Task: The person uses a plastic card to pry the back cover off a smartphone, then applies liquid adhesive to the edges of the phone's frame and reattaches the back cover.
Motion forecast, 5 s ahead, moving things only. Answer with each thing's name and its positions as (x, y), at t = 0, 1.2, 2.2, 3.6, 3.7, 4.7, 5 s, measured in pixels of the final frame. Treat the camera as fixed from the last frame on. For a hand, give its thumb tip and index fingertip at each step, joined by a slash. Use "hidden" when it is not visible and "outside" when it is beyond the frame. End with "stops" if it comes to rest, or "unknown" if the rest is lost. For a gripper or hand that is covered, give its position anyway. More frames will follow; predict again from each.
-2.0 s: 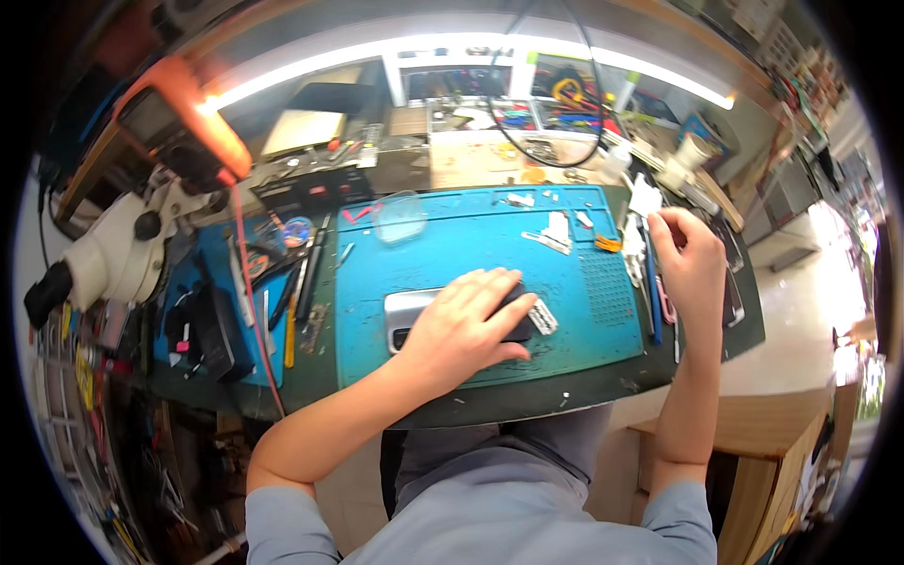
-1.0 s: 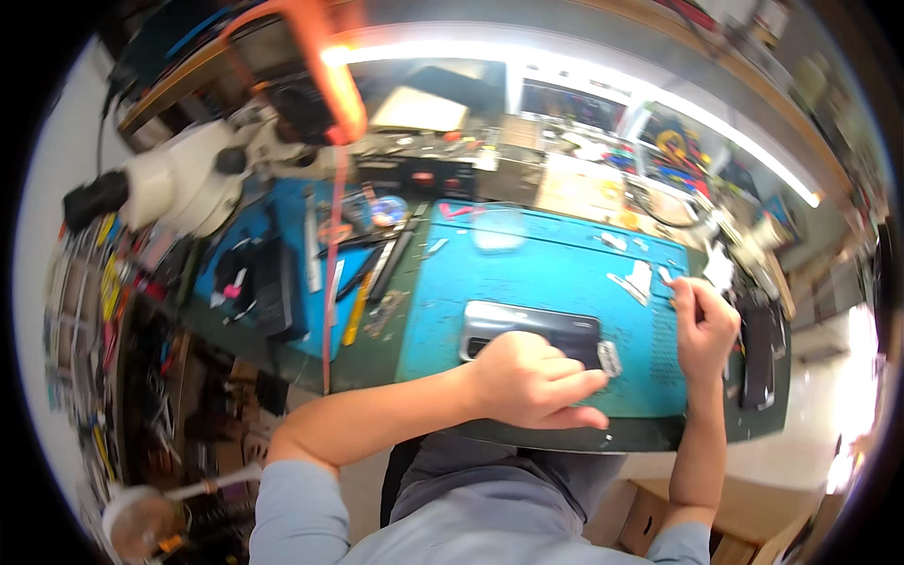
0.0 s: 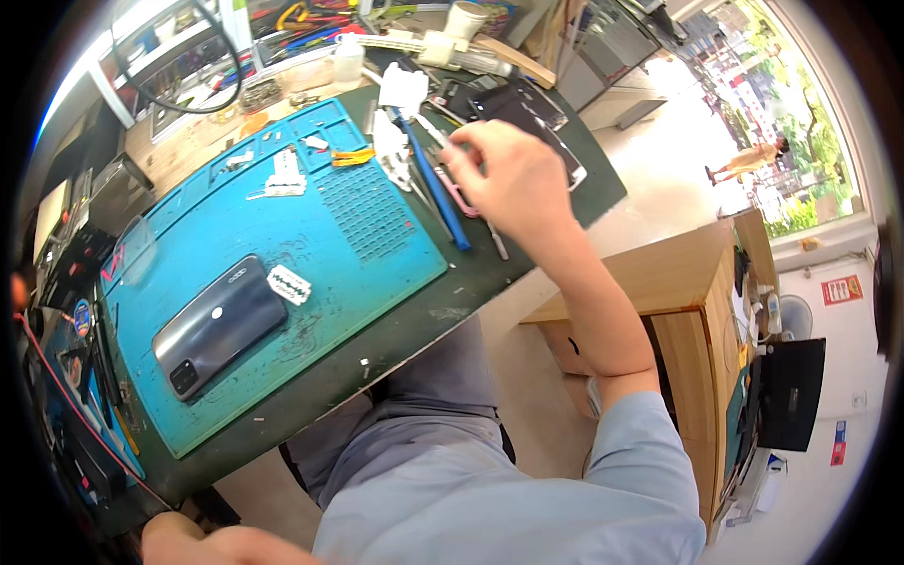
dark OPPO smartphone: (219, 326) (219, 326) (219, 326) (225, 320) (227, 323) (202, 300) (202, 299)
double-edge razor blade: (290, 284) (290, 284) (290, 284) (284, 289) (282, 289) (260, 251) (257, 250)
translucent plastic card: hidden hidden outside outside outside (267, 173) (267, 174)
left hand: outside (160, 298)/(165, 286) (173, 291)/(167, 271) (241, 332)/(208, 269) (249, 343)/(216, 273) (245, 319)/(188, 227) (244, 319)/(189, 226)
right hand: (453, 152)/(458, 144) (502, 163)/(541, 118) outside outside outside (253, 221)/(251, 214) (253, 222)/(249, 216)

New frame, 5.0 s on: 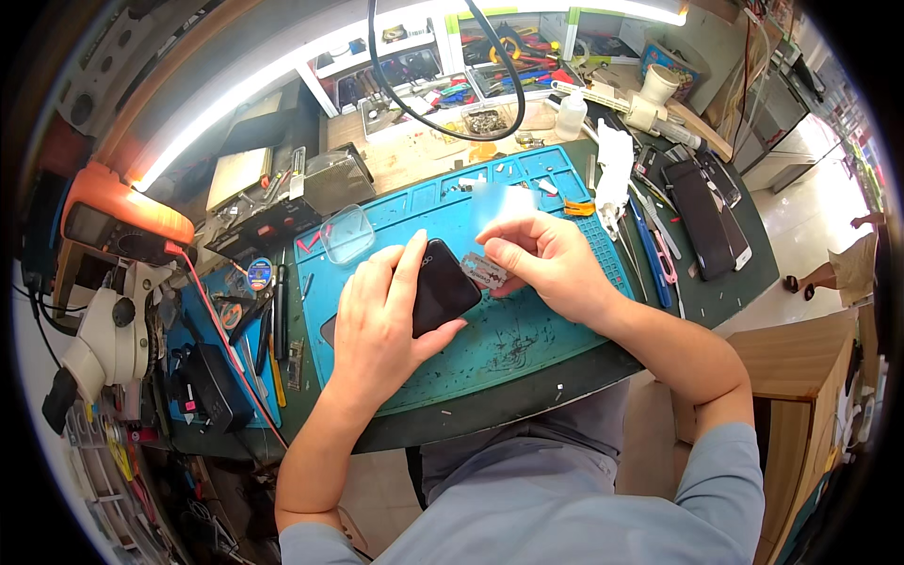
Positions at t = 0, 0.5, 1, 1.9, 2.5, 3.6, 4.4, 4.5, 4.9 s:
translucent plastic card: (503, 208) (505, 228) (490, 233) (491, 232) (487, 234) (495, 228) stops
right hand: (488, 247)/(477, 239) (485, 260)/(478, 256) (484, 261)/(477, 260) (482, 261)/(475, 260) (484, 265)/(475, 262) (486, 269)/(471, 261) stops

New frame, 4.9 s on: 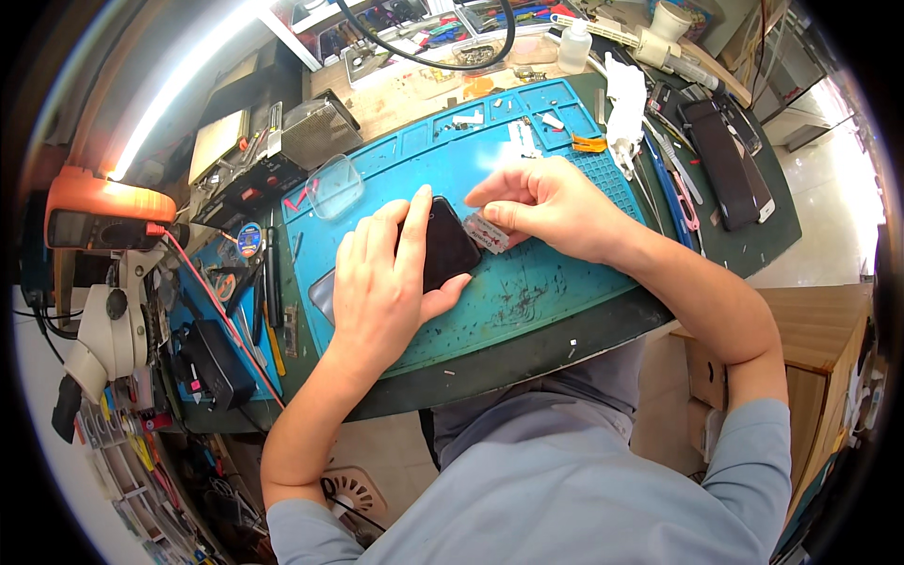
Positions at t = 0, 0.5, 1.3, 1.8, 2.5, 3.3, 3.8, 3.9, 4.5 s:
double-edge razor blade: (486, 233) (486, 232) (450, 209) (520, 154) (584, 143) stops
translucent plastic card: (492, 167) (495, 165) (443, 150) (511, 117) (473, 171) stops
left hand: (447, 280)/(424, 192) (447, 279)/(424, 191) (420, 269)/(418, 196) (423, 268)/(412, 188) (431, 274)/(399, 188) (426, 267)/(395, 187) (426, 267)/(398, 187) stops
right hand: (483, 211)/(467, 203) (485, 214)/(468, 207) (464, 220)/(468, 195) (511, 190)/(531, 151) (456, 234)/(460, 222) (449, 233)/(458, 230) (451, 235)/(461, 236) stops

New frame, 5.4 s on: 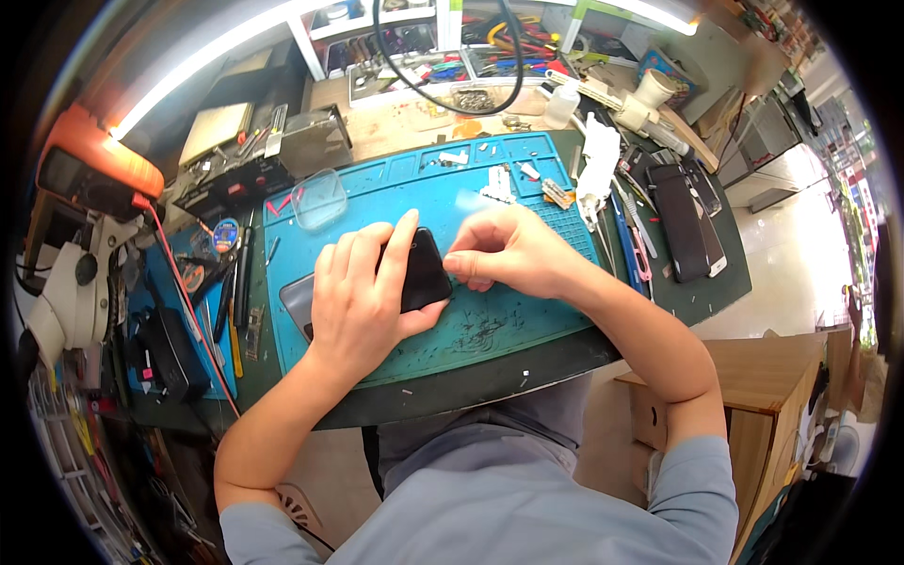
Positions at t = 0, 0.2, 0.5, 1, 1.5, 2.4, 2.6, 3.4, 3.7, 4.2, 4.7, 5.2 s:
dark OPPO smartphone: (376, 282) (379, 283) (377, 280) (373, 277) (381, 264) (382, 257) (392, 269) (409, 267) (400, 261) (397, 255) (412, 250) (418, 249)
translucent plastic card: (477, 216) (485, 215) (481, 215) (483, 222) (483, 215) (489, 216) (497, 224) (518, 239) (501, 246) (491, 244) (515, 209) (511, 226)
left hand: (425, 302)/(413, 217) (428, 303)/(420, 214) (427, 301)/(419, 209) (421, 288)/(409, 200) (410, 296)/(394, 207) (421, 272)/(384, 195) (431, 289)/(406, 203) (437, 296)/(410, 210) (433, 288)/(396, 204) (420, 296)/(384, 196) (426, 300)/(394, 200) (435, 287)/(400, 203)
right hand: (447, 263)/(453, 268) (455, 274)/(464, 277) (456, 271)/(467, 277) (447, 274)/(460, 282) (450, 255)/(460, 270) (449, 250)/(449, 267) (463, 268)/(472, 287) (480, 278)/(484, 292) (459, 276)/(460, 293) (450, 257)/(447, 279) (472, 242)/(468, 263) (470, 258)/(468, 278)

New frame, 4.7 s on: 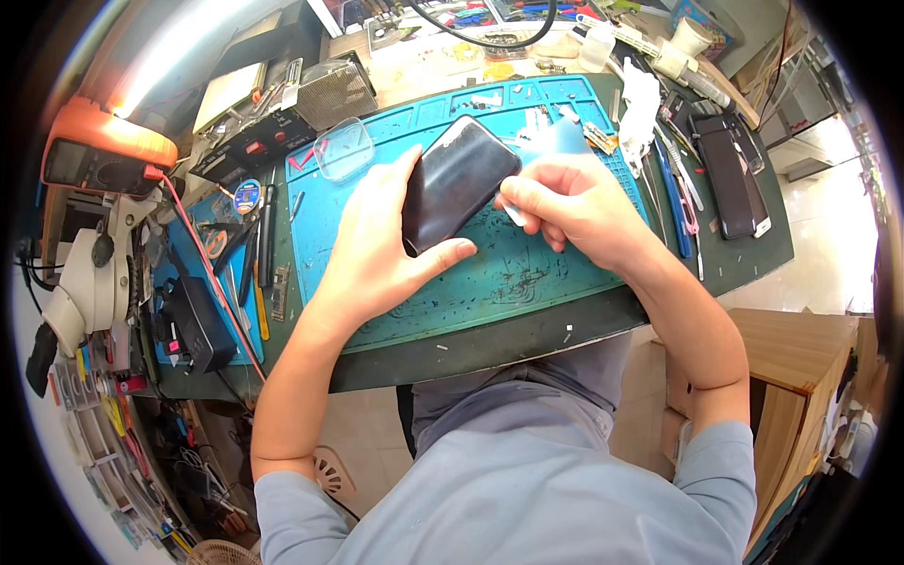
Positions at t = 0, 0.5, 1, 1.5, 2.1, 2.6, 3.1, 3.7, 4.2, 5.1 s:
translucent plastic card: (551, 151) (548, 170) (527, 193) (513, 202) (554, 160) (548, 140) (548, 137) (546, 141) (543, 130) (543, 127)
left hand: (459, 251)/(420, 148) (467, 237)/(426, 150) (460, 240)/(423, 148) (453, 246)/(421, 148) (442, 234)/(420, 140) (469, 230)/(430, 132) (480, 223)/(434, 130) (481, 229)/(444, 139) (481, 221)/(438, 126) (485, 224)/(449, 130)
right hand: (506, 187)/(503, 211) (505, 204)/(503, 227) (480, 211)/(484, 240) (467, 216)/(474, 253) (519, 166)/(522, 207) (516, 170)/(523, 171) (514, 170)/(514, 173) (512, 173)/(513, 176) (509, 162)/(510, 166) (509, 152)/(510, 160)

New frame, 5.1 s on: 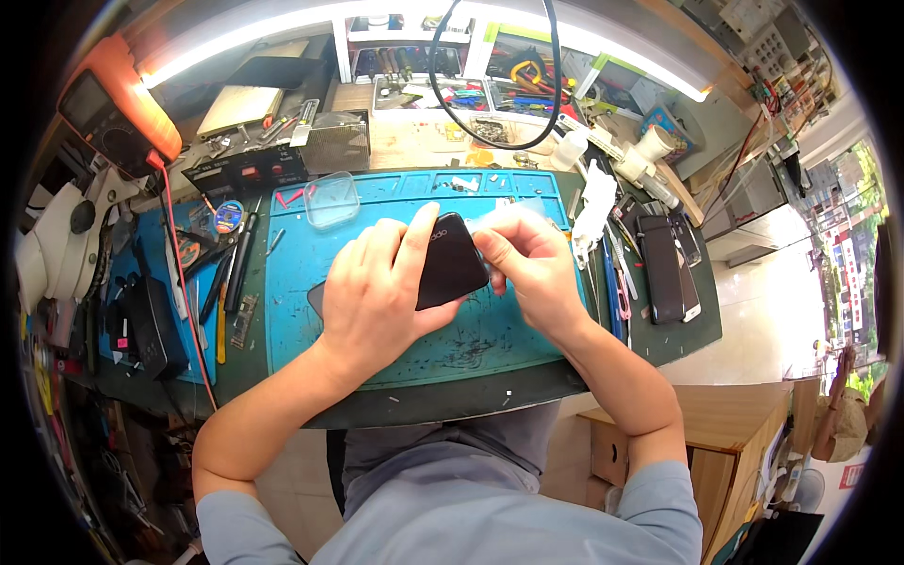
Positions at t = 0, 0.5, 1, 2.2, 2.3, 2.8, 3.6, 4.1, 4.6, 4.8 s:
dark OPPO smartphone: (411, 274) (412, 279) (414, 288) (418, 299) stops
translucent plastic card: (513, 219) (517, 225) (511, 220) (487, 213) (500, 221) (527, 230) (537, 226) (535, 227) (541, 242) (542, 244)
left hand: (445, 294)/(435, 208) (447, 302)/(445, 220) (448, 308)/(456, 230) (452, 320)/(466, 250) (450, 322)/(468, 251) (446, 319)/(450, 247) (454, 320)/(456, 251) stops
right hand: (480, 236)/(478, 242) (482, 248)/(481, 254) (486, 255)/(492, 257) (494, 268)/(497, 260) (508, 273)/(504, 263) (496, 274)/(490, 271) (501, 267)/(498, 261) (503, 268)/(497, 266) (506, 283)/(500, 276) (506, 278)/(499, 271)

